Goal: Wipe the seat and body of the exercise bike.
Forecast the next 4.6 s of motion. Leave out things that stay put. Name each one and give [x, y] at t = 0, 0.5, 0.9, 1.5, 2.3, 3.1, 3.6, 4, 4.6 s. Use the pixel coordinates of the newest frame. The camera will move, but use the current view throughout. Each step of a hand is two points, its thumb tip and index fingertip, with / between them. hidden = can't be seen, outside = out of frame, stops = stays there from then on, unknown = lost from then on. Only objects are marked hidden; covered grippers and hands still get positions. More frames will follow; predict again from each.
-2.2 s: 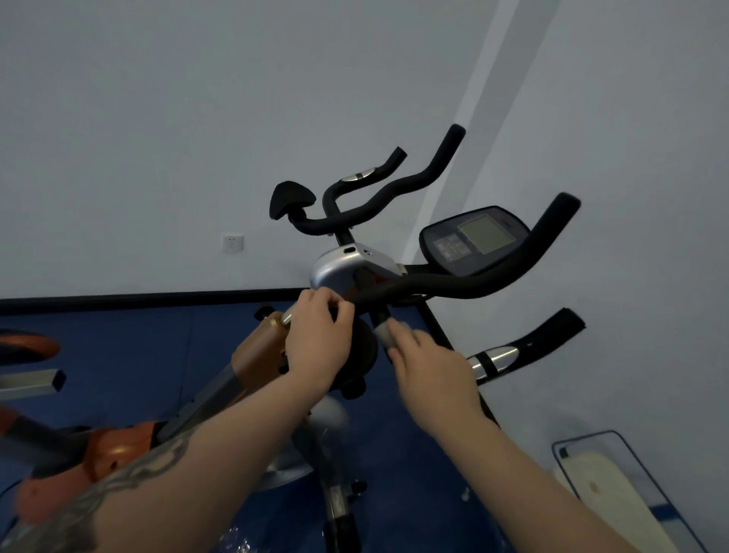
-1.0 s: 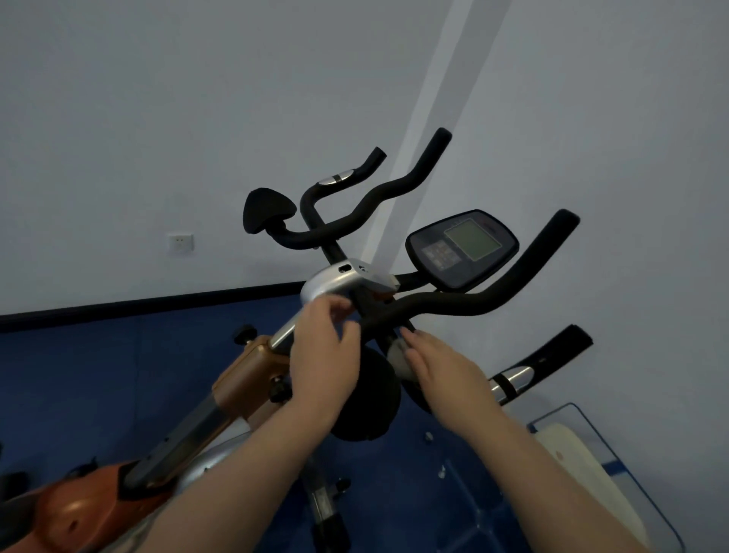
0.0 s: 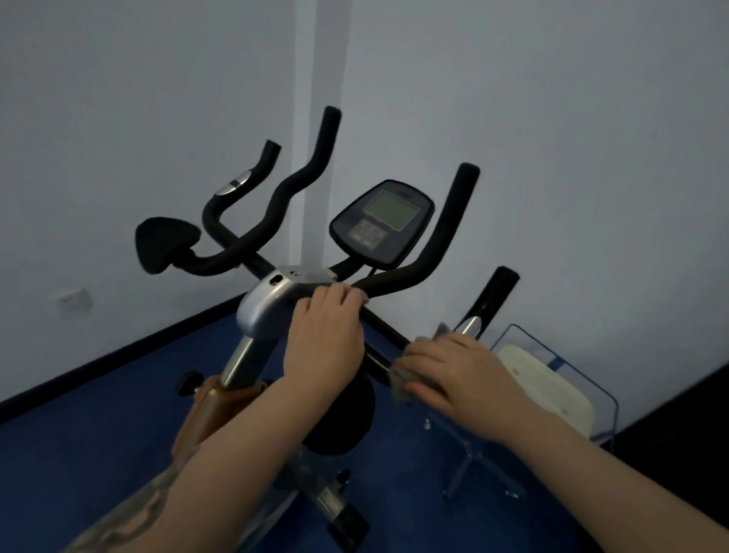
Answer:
gray cleaning cloth: [410, 367] [467, 311] [473, 336] [509, 271] [445, 395] [370, 350] [363, 372] [380, 371] [403, 366]
left hand: [350, 316]/[362, 296] [392, 327]/[402, 326] [390, 327]/[400, 326] [384, 321]/[393, 322] [344, 337]/[363, 330] [308, 338]/[307, 341] [289, 348]/[302, 370] [291, 356]/[306, 381] [292, 352]/[304, 371]
right hand: [409, 380]/[399, 361] [460, 315]/[495, 292] [476, 342]/[469, 330] [516, 276]/[510, 270] [409, 362]/[390, 349] [361, 361]/[360, 350] [343, 350]/[337, 349] [298, 409]/[296, 409] [393, 322]/[394, 319]

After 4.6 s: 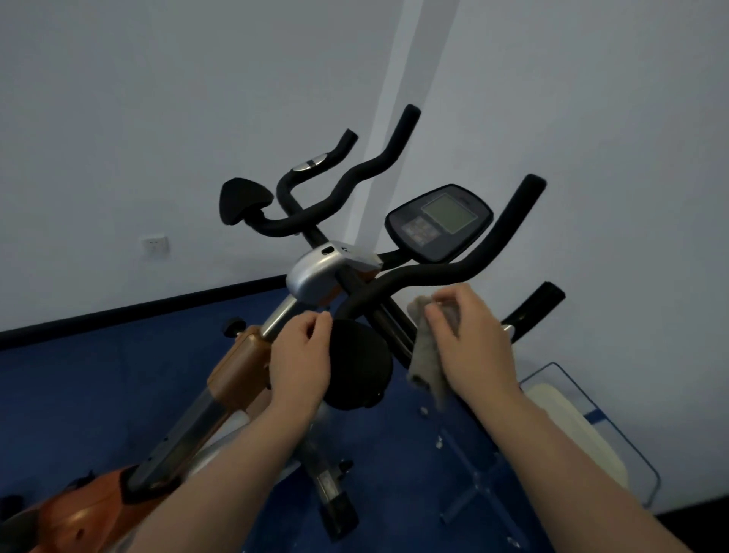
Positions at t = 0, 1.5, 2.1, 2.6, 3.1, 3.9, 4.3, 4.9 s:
gray cleaning cloth: [426, 348] [427, 392] [423, 371] [433, 386] [448, 366] [389, 329] [441, 385] [467, 361]
left hand: [328, 312]/[334, 332] [418, 312]/[421, 313] [405, 317]/[416, 321] [386, 318]/[402, 309] [382, 316]/[404, 307] [347, 307]/[358, 307] [357, 303]/[376, 307] [380, 314]/[390, 322]
right hand: [425, 305]/[427, 303] [435, 345]/[445, 360] [429, 344]/[432, 335] [433, 331]/[441, 339] [460, 332]/[468, 340] [389, 342]/[398, 328] [441, 346]/[451, 349] [485, 332]/[485, 325]

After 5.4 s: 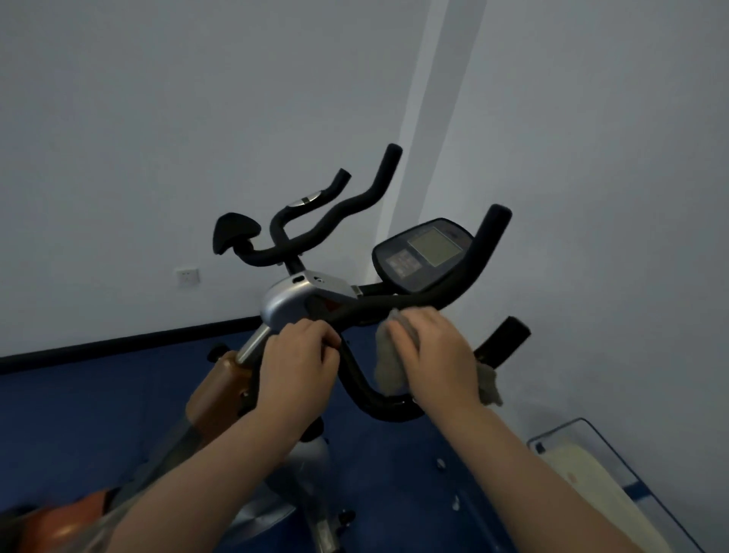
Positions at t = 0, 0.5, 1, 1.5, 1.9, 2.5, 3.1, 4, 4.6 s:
gray cleaning cloth: [392, 360] [322, 342] [355, 309] [378, 303] [411, 313] [494, 221] [495, 231] [468, 263] [414, 268]
left hand: [327, 342]/[337, 342] [287, 333]/[290, 340] [301, 326]/[302, 320] [363, 293]/[364, 299] [372, 301]/[374, 302] [409, 299]/[419, 293] [414, 291]/[419, 289] [409, 295]/[411, 292] [365, 297]/[364, 303]
right hand: [394, 319]/[394, 327] [304, 319]/[306, 321] [346, 291]/[348, 288] [387, 310]/[379, 298] [420, 288]/[415, 284] [502, 186]/[501, 177] [532, 220]/[515, 219] [477, 253]/[493, 244] [412, 263]/[411, 265]

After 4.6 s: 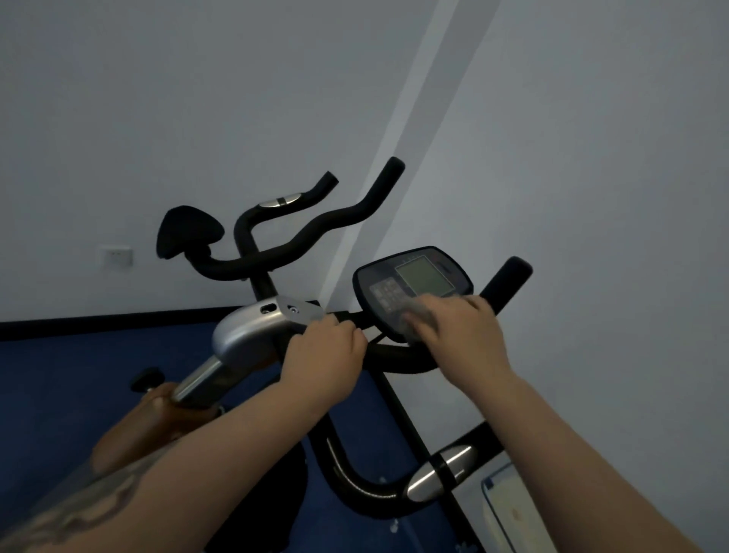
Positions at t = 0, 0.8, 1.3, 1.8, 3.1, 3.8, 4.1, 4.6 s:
gray cleaning cloth: [412, 315] [421, 339] [436, 369] [422, 349] [510, 277] [536, 274] [493, 288] [380, 326]
left hand: [349, 340]/[347, 348] [350, 344]/[352, 345] [350, 343]/[351, 348] [357, 324]/[356, 345] [376, 322]/[375, 347] [371, 325]/[373, 348] [373, 322]/[375, 347] [296, 330]/[314, 341]
right hand: [411, 310]/[407, 309] [414, 349]/[408, 330] [468, 340]/[444, 317] [411, 361]/[413, 323] [509, 283]/[506, 256] [556, 261]/[523, 262] [477, 297]/[508, 270] [382, 330]/[391, 330]

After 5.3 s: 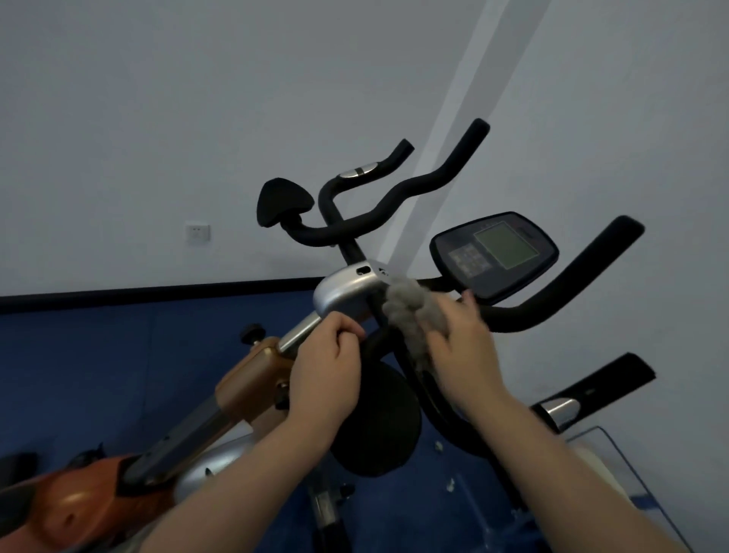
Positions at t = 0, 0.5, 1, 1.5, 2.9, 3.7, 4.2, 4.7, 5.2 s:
gray cleaning cloth: [413, 316] [432, 379] [424, 343] [427, 374] [421, 359] [419, 369] [486, 399] [530, 406] [543, 396]
left hand: [345, 333]/[367, 336] [387, 354]/[405, 353] [390, 352]/[399, 357] [385, 347]/[388, 360] [389, 348]/[387, 358] [390, 348]/[389, 359] [384, 346]/[386, 361] [381, 343]/[384, 358] [390, 358]/[402, 356]
right hand: [426, 322]/[414, 299] [439, 389]/[427, 366] [414, 346]/[416, 352] [421, 391]/[433, 371] [407, 371]/[424, 366] [412, 386]/[424, 359] [478, 405]/[486, 391] [495, 421]/[500, 409] [515, 411]/[520, 406]

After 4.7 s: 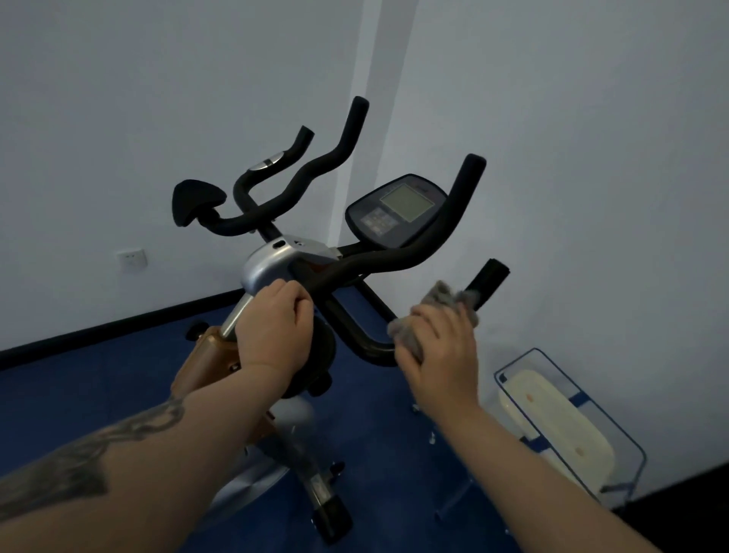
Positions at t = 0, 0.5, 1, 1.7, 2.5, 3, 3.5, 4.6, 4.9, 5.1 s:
gray cleaning cloth: [425, 317] [433, 306] [490, 260] [491, 290] [349, 317] [340, 305] [298, 262] [336, 297] [339, 302] [348, 315]
left hand: [298, 297]/[304, 309] [309, 309]/[320, 305] [393, 325]/[378, 337] [394, 315]/[382, 330] [301, 301]/[309, 291] [300, 298]/[311, 290] [298, 298]/[293, 288] [296, 298]/[292, 285] [305, 286]/[308, 276] [319, 279]/[323, 270]
right hand: [400, 335]/[406, 327] [413, 323]/[419, 320] [467, 278]/[475, 253] [490, 281]/[508, 283] [339, 333]/[353, 314] [329, 312]/[349, 306] [287, 268]/[293, 251] [328, 315]/[313, 294] [339, 298]/[342, 292] [341, 316]/[351, 308]

